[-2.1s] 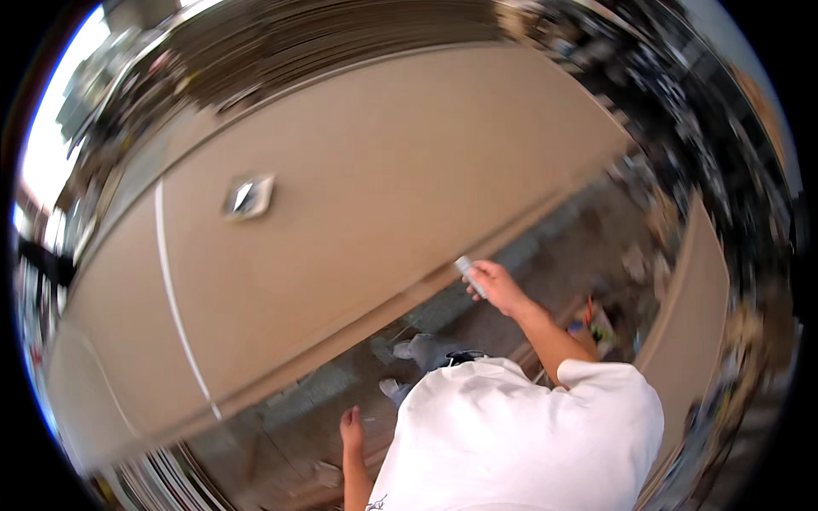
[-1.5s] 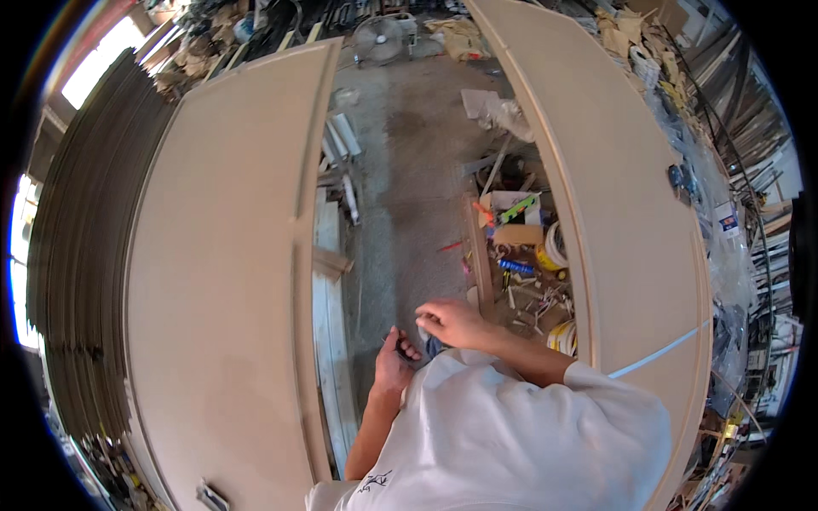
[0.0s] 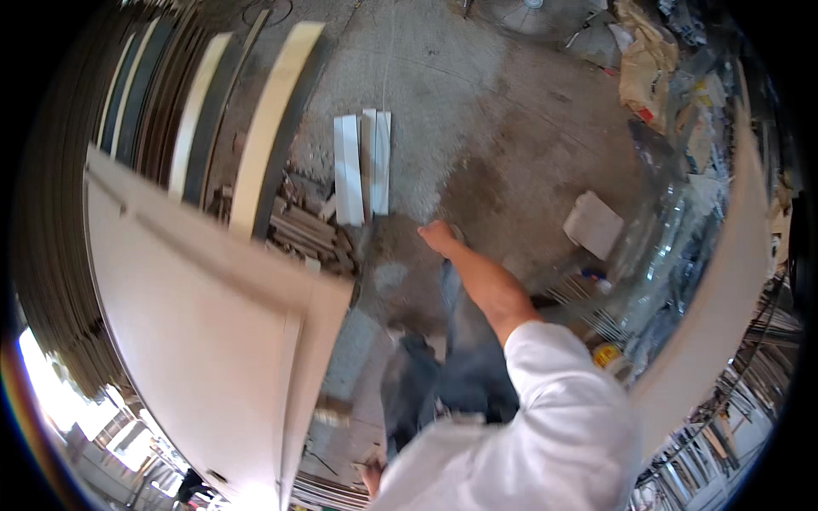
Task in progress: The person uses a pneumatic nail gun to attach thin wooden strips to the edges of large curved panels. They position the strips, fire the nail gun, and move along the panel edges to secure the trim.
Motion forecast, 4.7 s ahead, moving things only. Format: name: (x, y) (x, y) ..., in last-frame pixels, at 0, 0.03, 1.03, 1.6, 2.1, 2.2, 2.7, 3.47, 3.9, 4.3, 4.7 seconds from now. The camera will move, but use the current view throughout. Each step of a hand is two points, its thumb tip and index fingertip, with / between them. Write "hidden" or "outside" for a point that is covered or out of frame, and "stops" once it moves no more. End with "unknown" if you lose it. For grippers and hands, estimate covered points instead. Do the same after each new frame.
bunch of silver nail strips: hidden hidden hidden hidden hidden hidden (664, 132) outside hidden hidden hidden
translucent air hose: (387, 64) (387, 64) (436, 267) (318, 480) (252, 288) (250, 281) (309, 62) stops
left hand: (365, 440)/(368, 443) (363, 444)/(366, 447) (390, 471)/(409, 462) outside (200, 384)/(201, 376) (180, 333)/(187, 323) (673, 81)/(669, 107) outside unknown
right hand: (415, 229)/(426, 228) (413, 216)/(424, 216) (409, 409)/(425, 430) (161, 154)/(176, 233) (573, 77)/(553, 80) (645, 176)/(631, 171) (704, 297)/(697, 291) (723, 294)/(708, 312) (749, 236)/(742, 266) (749, 235)/(743, 249) (748, 236)/(741, 241)

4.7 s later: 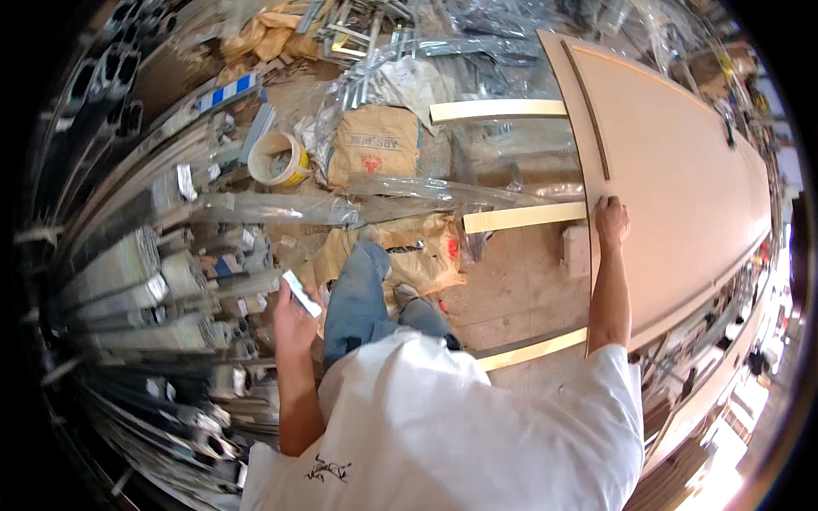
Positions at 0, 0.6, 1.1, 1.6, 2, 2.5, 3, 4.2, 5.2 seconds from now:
blue pneumatic nail gun: (729, 133) (729, 133) (729, 133) (729, 133) (729, 133) (729, 133) (729, 133) (716, 141) (738, 107)
bunch of silver nail strips: (302, 293) (310, 126) (288, 29) outside outside outside (642, 18) (699, 67) (733, 155)
left hand: (280, 282)/(294, 276) (307, 90)/(319, 88) (299, 1)/(304, 2) outside outside outside (653, 14)/(655, 19) (708, 67)/(707, 70) (739, 158)/(737, 159)
right hand: (603, 198)/(608, 203) (593, 206)/(608, 221) (612, 210)/(603, 238) (618, 183)/(604, 215) (649, 165)/(631, 184) (686, 117)/(687, 137) (687, 122)/(690, 137) (708, 157)/(701, 159) (722, 104)/(722, 105)

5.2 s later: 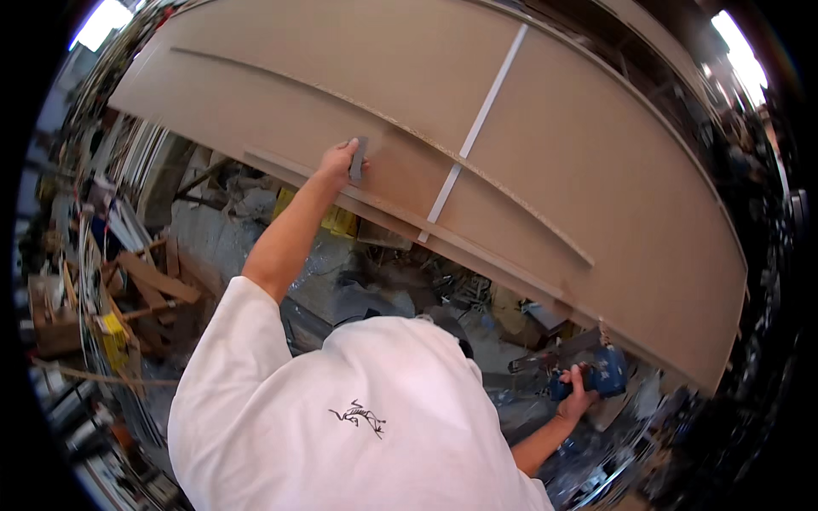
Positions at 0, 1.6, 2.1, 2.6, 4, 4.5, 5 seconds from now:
blue pneumatic nail gun: (588, 370) (465, 243) (506, 296) (488, 302) (488, 274) (478, 271) (488, 283)
bunch of silver nail strips: (358, 158) (347, 135) stops
single silver nail strip: hidden (450, 179) (450, 179) (445, 181) (477, 232) hidden hidden
left hand: (356, 139)/(362, 144) (453, 196)/(455, 186) (413, 189)/(411, 179) (451, 194)/(451, 187) (470, 244)/(465, 240) (478, 232)/(464, 234) (411, 198)/(432, 226)
right hand: (575, 366)/(582, 364) (453, 228)/(454, 224) (522, 293)/(519, 283) (509, 306)/(511, 292) (475, 262)/(477, 257) (481, 266)/(477, 262) (484, 268)/(476, 268)

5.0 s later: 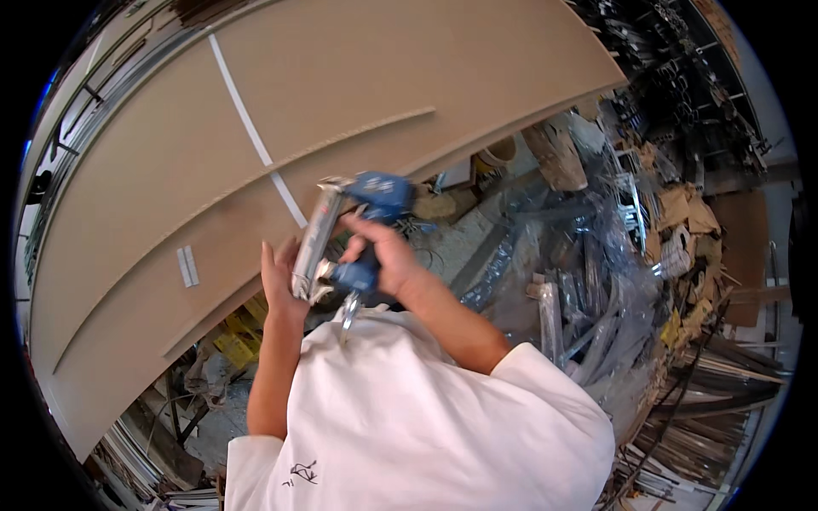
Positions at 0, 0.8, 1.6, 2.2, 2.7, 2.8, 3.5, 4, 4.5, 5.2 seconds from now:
blue pneumatic nail gun: (358, 224) (513, 156) (523, 137) (507, 144) (493, 151) (490, 152) (463, 164) (446, 176) (420, 189) (397, 200)
thin wooden edge strip: (284, 250) (314, 231) (308, 248) (307, 237) (307, 236) (307, 235) (309, 233) (312, 230) stops
left hand: (265, 242)/(301, 237) (258, 276)/(248, 268) (255, 286)/(243, 276) (256, 279)/(245, 270) (260, 275)/(248, 267) (261, 275)/(249, 266) (265, 274)/(252, 265) (267, 271)/(254, 262) stops
right hand: (356, 214)/(353, 220) (506, 159)/(509, 164) (513, 140)/(520, 146) (498, 149)/(503, 153) (483, 156)/(490, 161) (480, 160)/(487, 163) (454, 174)/(461, 175) (438, 187)/(444, 188) (412, 204)/(420, 204) (393, 218)/(399, 213)

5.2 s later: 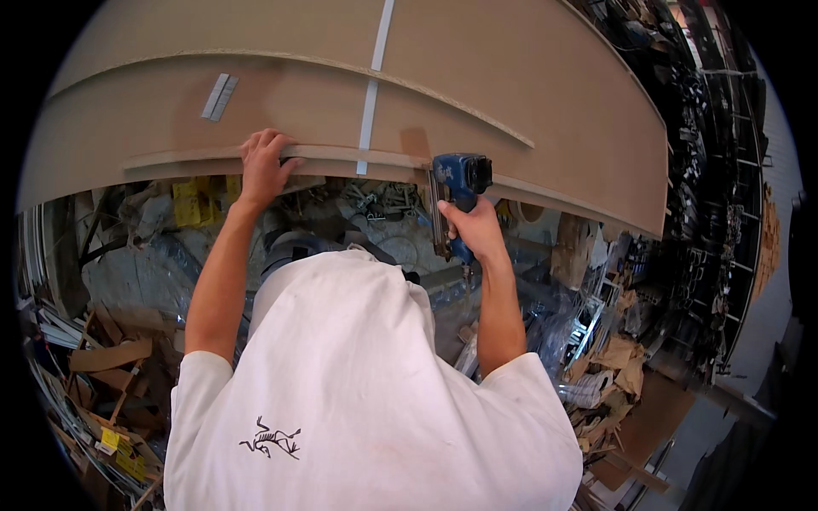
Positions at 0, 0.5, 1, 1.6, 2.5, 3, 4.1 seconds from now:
blue pneumatic nail gun: (456, 193) (442, 190) (438, 201) (340, 208) (166, 156) (154, 149) (159, 154)
thin wooden edge strip: (364, 155) (368, 155) (361, 156) (325, 153) (278, 167) (275, 174) (291, 157)
left hand: (296, 160)/(292, 141) (300, 159)/(295, 141) (249, 157)/(245, 140) (154, 162)/(149, 147) stops
right hand: (442, 205)/(448, 204) (427, 202)/(434, 199) (418, 213)/(423, 211) (318, 213)/(329, 210) (157, 181)/(172, 177) (145, 173)/(161, 166) (151, 180)/(168, 168)

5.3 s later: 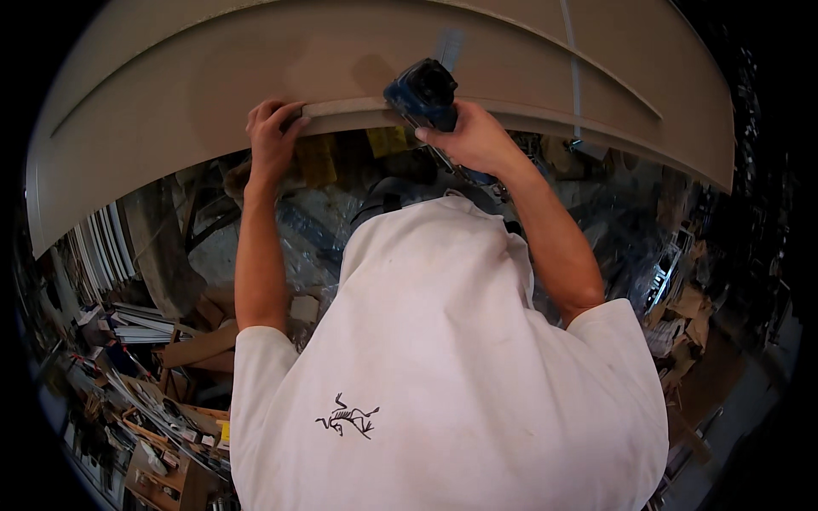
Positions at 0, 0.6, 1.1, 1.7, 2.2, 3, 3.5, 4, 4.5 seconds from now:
blue pneumatic nail gun: (428, 107) (457, 111) (480, 113) (503, 119) (518, 126) (543, 134) (566, 142) stops
thin wooden edge strip: (556, 115) (566, 117) (570, 119) (576, 119) (576, 119) (577, 120) (599, 127) (587, 124) (589, 123)
left hand: (304, 119)/(301, 103) (298, 121)/(295, 105) (300, 121)/(293, 102) (399, 112)/(395, 88) (387, 113)/(387, 93) (385, 113)/(384, 93) stops
right hand: (423, 135)/(428, 119) (451, 139)/(457, 125) (474, 138)/(478, 130) (494, 143)/(499, 139) (507, 149)/(510, 145) (531, 148)/(535, 147) (552, 149)/(554, 154) (543, 153)/(548, 158) (546, 153)/(551, 156)

